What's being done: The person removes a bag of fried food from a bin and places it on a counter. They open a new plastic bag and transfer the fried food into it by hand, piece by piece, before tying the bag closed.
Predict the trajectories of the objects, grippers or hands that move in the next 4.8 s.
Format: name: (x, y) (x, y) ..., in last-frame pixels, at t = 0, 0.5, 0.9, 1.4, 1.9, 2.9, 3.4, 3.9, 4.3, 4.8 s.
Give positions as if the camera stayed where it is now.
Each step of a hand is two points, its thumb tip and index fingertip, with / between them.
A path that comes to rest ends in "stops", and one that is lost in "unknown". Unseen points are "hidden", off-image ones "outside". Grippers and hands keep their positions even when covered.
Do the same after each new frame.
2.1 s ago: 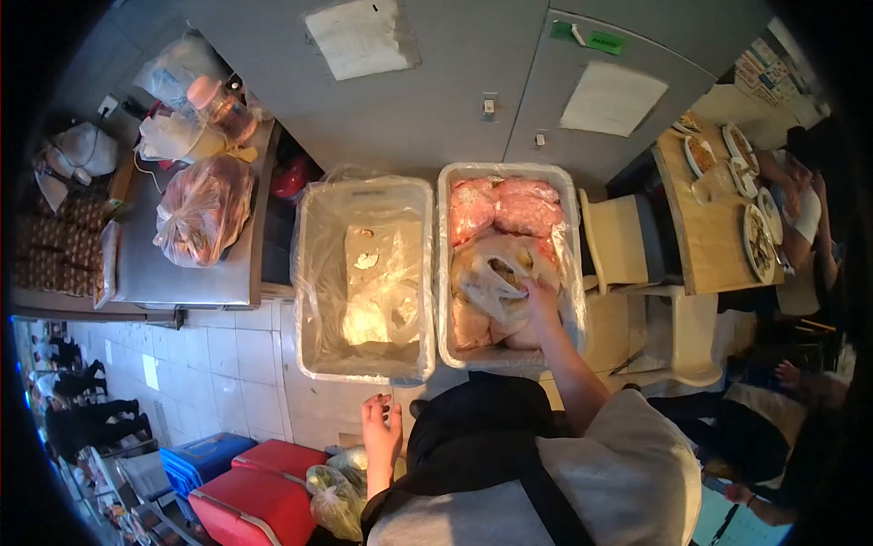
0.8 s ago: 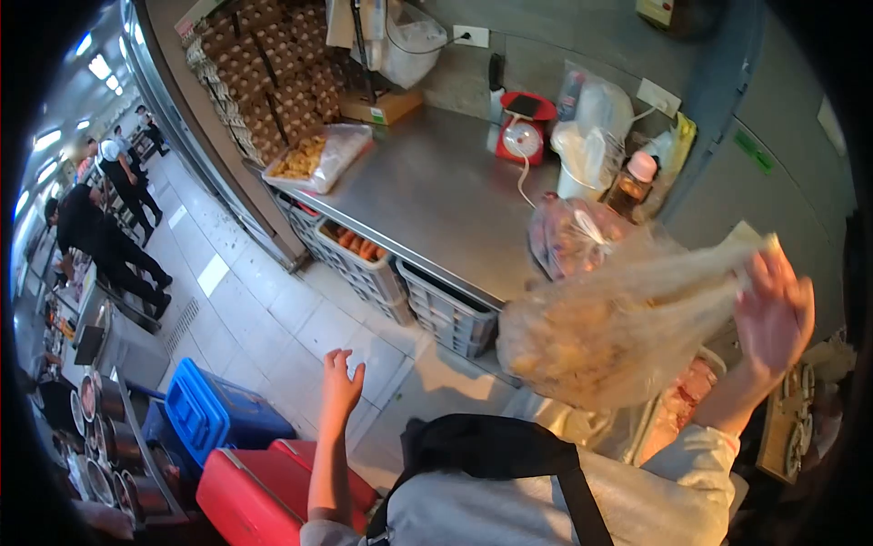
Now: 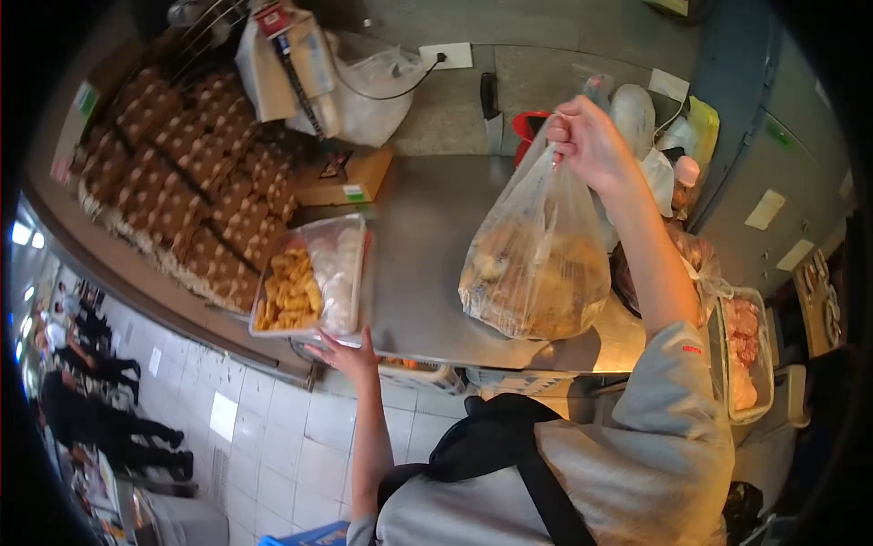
translucent handled bag of fried food: (535, 259) (456, 150) (453, 151) (475, 187) (419, 163) (412, 155) stops
clear plastic bag with blue print: hidden hidden hidden hidden hidden (314, 112) (326, 123) (380, 205) (411, 215) (418, 264)
left hand: (365, 325)/(314, 326) (336, 313)/(292, 304) (498, 205)/(514, 180) (419, 255)/(417, 253) (388, 216)/(386, 208) (310, 115)/(301, 121) (372, 174)/(350, 176) (375, 218)/(366, 198) (401, 207)/(398, 205) (340, 238)/(353, 239)
right hand: (559, 99)/(568, 119) (523, 137)/(512, 135) (536, 200)/(542, 175) (481, 265)/(544, 230) (435, 213)/(480, 181) (497, 269)/(524, 250) (407, 258)/(423, 224) (411, 200)/(415, 187) (461, 197)/(480, 173) (529, 237)/(529, 244)

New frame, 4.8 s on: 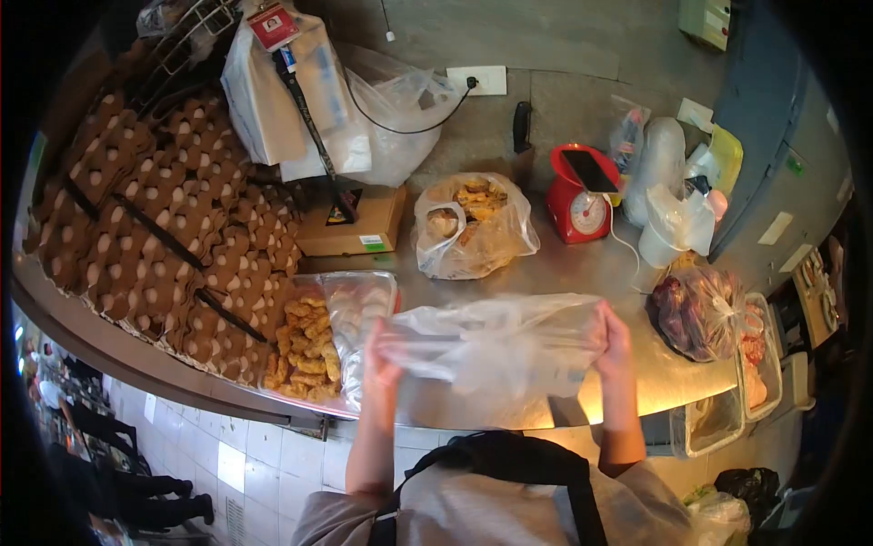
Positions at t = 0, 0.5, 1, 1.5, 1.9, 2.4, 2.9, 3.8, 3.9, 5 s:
clear plastic bag with blue print: (491, 348) (503, 334) (506, 356) (512, 326) (508, 317) (517, 320) (536, 313) (546, 317) stops
left hand: (382, 315)/(399, 315) (486, 317)/(480, 277) (404, 332)/(407, 317) (423, 361)/(432, 346) (445, 366)/(442, 333) (431, 332)/(424, 312) (498, 340)/(494, 306) (452, 243)/(439, 228) (422, 247)/(407, 238) (407, 254)/(399, 248)
right hand: (603, 306)/(604, 313) (554, 299)/(558, 284) (608, 326)/(602, 301) (597, 307)/(607, 280) (550, 336)/(548, 328) (538, 335)/(539, 323) (575, 347)/(573, 292) (471, 225)/(471, 222) (476, 244)/(478, 239) (495, 175)/(495, 166)

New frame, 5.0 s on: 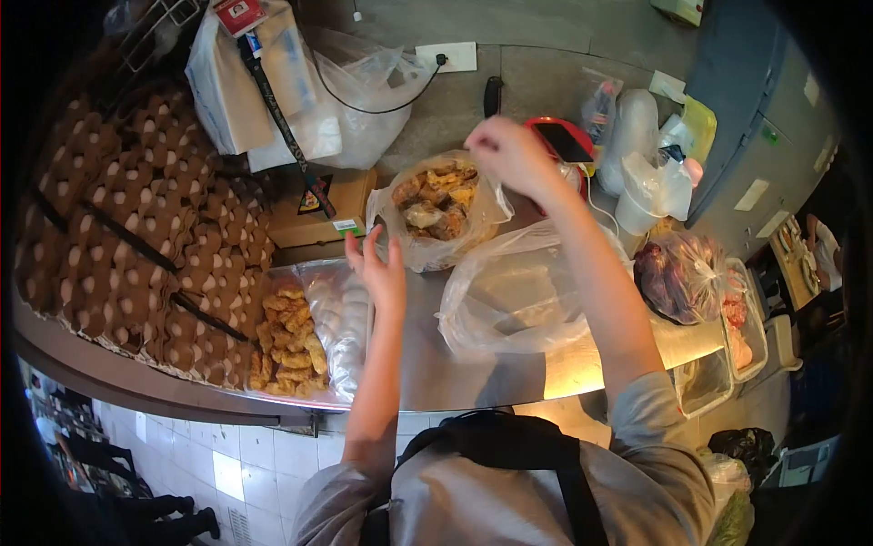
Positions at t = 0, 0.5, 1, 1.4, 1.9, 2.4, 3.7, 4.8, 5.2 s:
translucent handled bag of fried food: (438, 209) (438, 209) (438, 209) (438, 209) (438, 209) (438, 209) (438, 209) (433, 205) (471, 212)
wrapped fried food portion: hidden (423, 214) (562, 262) (570, 246) (570, 246) (570, 246) hidden hidden hidden
wrapped fried food portion: hidden hidden (449, 219) (444, 225) (459, 193) (522, 293) stops
wrapped fried food portion: hidden hidden hidden hidden (435, 232) (436, 227) (506, 310) stops
wrapped fried food portion: hidden hidden hidden hidden hidden hidden (456, 204) (569, 277) (573, 297)
left hand: (386, 234)/(377, 228) (426, 265)/(420, 248) (469, 312)/(466, 271) (452, 272)/(443, 239) (488, 300)/(491, 269) (467, 312)/(472, 274) (453, 305)/(441, 274) (373, 186)/(375, 185) (404, 209)/(416, 202)
right hand: (473, 146)/(473, 137) (419, 218)/(412, 202) (562, 281)/(556, 255) (442, 229)/(438, 227) (466, 193)/(465, 172) (434, 220)/(428, 213) (447, 188)/(455, 189) (552, 256)/(539, 237) (456, 195)/(448, 184)

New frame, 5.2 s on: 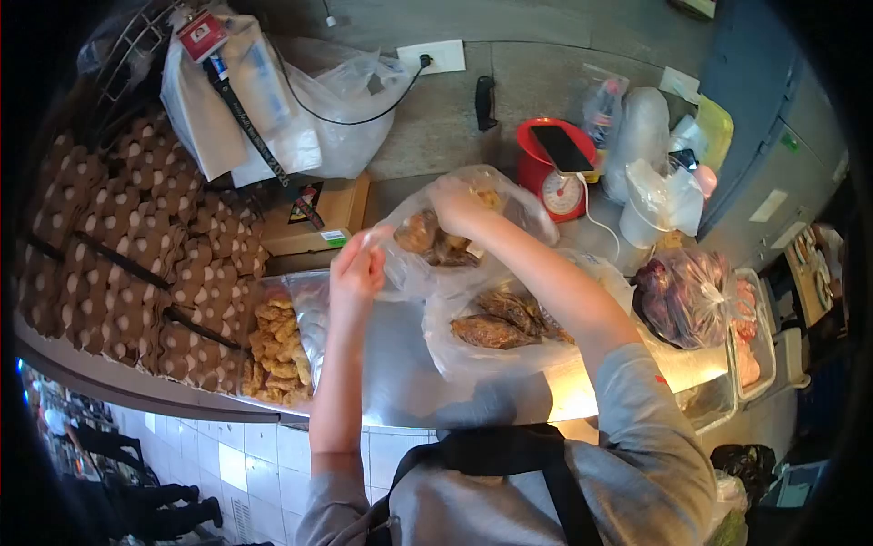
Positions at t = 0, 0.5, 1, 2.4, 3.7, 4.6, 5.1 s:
clear plastic bag with blue print: (518, 317) (518, 317) (528, 325) (533, 319) (517, 327) (509, 342) (526, 336)
wrapped fried food portion with label: (461, 250) (447, 251) (519, 262) (530, 322) (528, 350) (528, 350) hidden
wrapped fried food portion with label: hidden hidden (457, 231) (457, 231) (502, 337) (513, 318) (513, 318)
wrapped fried food portion with label: hidden hidden hidden (468, 236) (468, 236) (535, 253) (560, 314)
left hand: (368, 235)/(382, 227) (336, 245)/(339, 235) (456, 341)/(454, 317) (454, 347)/(457, 306) (445, 352)/(430, 301) (450, 353)/(439, 332) (443, 272)/(420, 240)
right hand: (437, 209)/(430, 198) (454, 269)/(430, 243) (513, 291)/(537, 248) (518, 310)/(516, 278) (473, 321)/(458, 304) (524, 266)/(526, 213) (509, 332)/(529, 289)

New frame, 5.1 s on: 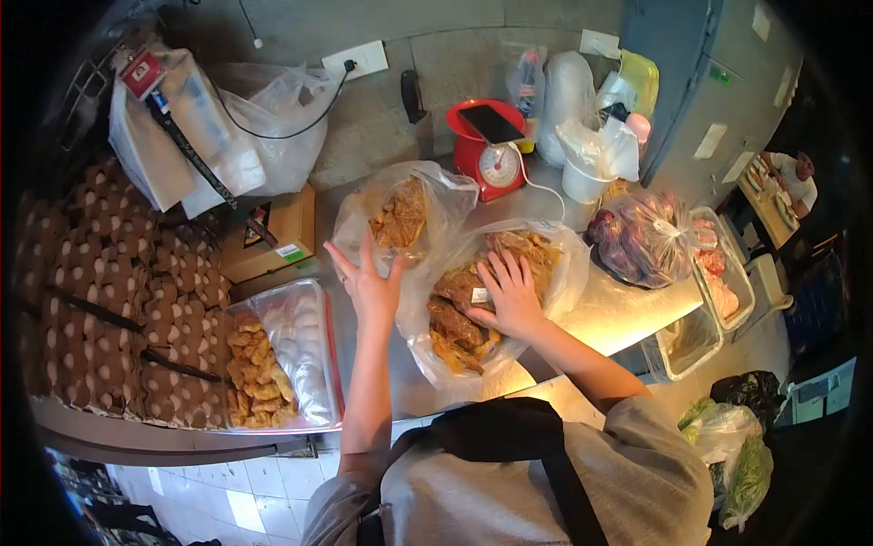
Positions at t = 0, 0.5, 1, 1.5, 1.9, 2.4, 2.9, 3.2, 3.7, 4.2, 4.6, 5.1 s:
clear plastic bag with blue print: (491, 298) (491, 298) (491, 298) (498, 288) (493, 298) (492, 291) (492, 291) (482, 297) (496, 287) (481, 308) (477, 314) (503, 287)
wrapped fried food portion: (391, 229) (371, 226) (381, 224) (456, 320) (467, 327) (467, 327) (467, 327) (467, 327) hidden hidden hidden hidden
wrapped fried food portion: hidden hidden hidden (405, 223) (405, 223) (401, 225) (395, 230) (399, 196) (474, 299) (492, 294) stops
wrapped fried food portion: hidden hidden hidden hidden hidden hidden hidden hidden (396, 237) (395, 237) (401, 243) (415, 219)
left hand: (396, 258)/(368, 231) (336, 263)/(316, 229) (421, 322)/(399, 279) (413, 313)/(412, 273) (420, 324)/(415, 285) (404, 262)/(379, 231) (423, 297)/(400, 263) (421, 323)/(422, 288) (418, 318)/(419, 274) (430, 330)/(444, 309) (418, 298)/(407, 270) (476, 333)/(457, 295)
right hand: (472, 303)/(482, 258) (368, 239)/(354, 221) (398, 238)/(378, 211) (439, 332)/(442, 294) (563, 225)/(569, 221) (423, 228)/(417, 218) (395, 208)/(392, 198) (416, 217)/(416, 163) (457, 280)/(479, 255) (401, 247)/(383, 235) (413, 253)/(393, 246) (447, 224)/(443, 203)

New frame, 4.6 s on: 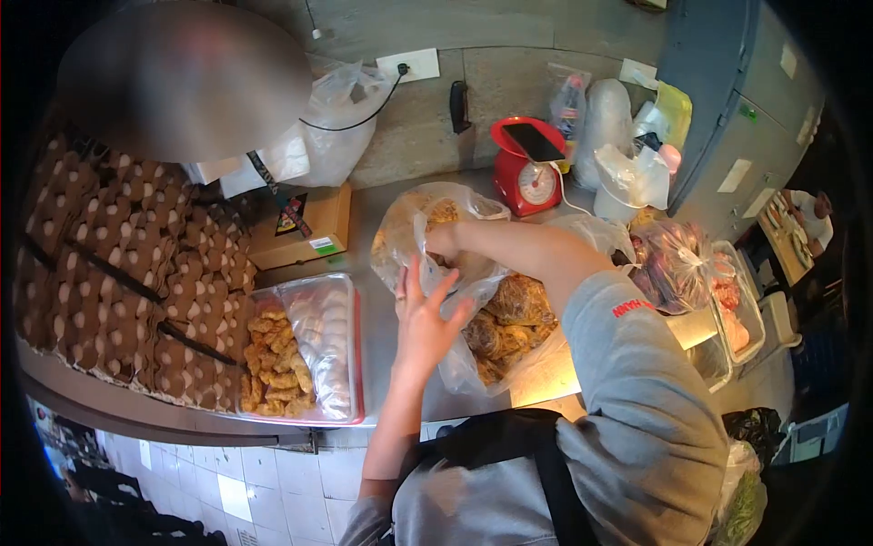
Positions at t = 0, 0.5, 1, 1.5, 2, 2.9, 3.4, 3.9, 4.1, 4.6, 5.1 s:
translucent handled bag of fried food: (431, 239) (431, 239) (431, 239) (431, 239) (438, 224) (435, 230) (435, 230) (435, 230) (412, 238) (397, 252) (403, 240)
clear plastic bag with blue print: (516, 321) (538, 299) (542, 300) (525, 290) (520, 308) (520, 308) (535, 303) (517, 324) stops
wrapped fried food portion: (436, 248) (464, 224) (549, 280) (520, 280) (526, 295) (526, 295) hidden hidden hidden hidden hidden
wrapped fried food portion: hidden hidden (454, 262) (448, 244) (443, 229) (428, 203) (503, 316) (509, 323) stops
wrapped fried food portion: hidden hidden (429, 219) (429, 219) (429, 219) (429, 219) (429, 219) (429, 219) (422, 226) (412, 252) (407, 246)
left hand: (460, 300)/(452, 272) (507, 341)/(494, 302) (505, 336)/(488, 299) (431, 276)/(436, 231) (435, 269)/(427, 246) (418, 291)/(399, 268) (475, 324)/(460, 279) (482, 292)/(447, 233) (478, 293)/(443, 269) (451, 303)/(418, 284) (430, 288)/(380, 270)
right hand: (447, 259)/(427, 251) (493, 233)/(492, 212) (556, 304)/(566, 290) (545, 296)/(552, 262) (455, 245)/(456, 240) (463, 216)/(451, 182) (512, 339)/(521, 309) (496, 272)/(489, 264) (436, 252)/(431, 240) (434, 260)/(413, 247) (430, 229)/(408, 211)

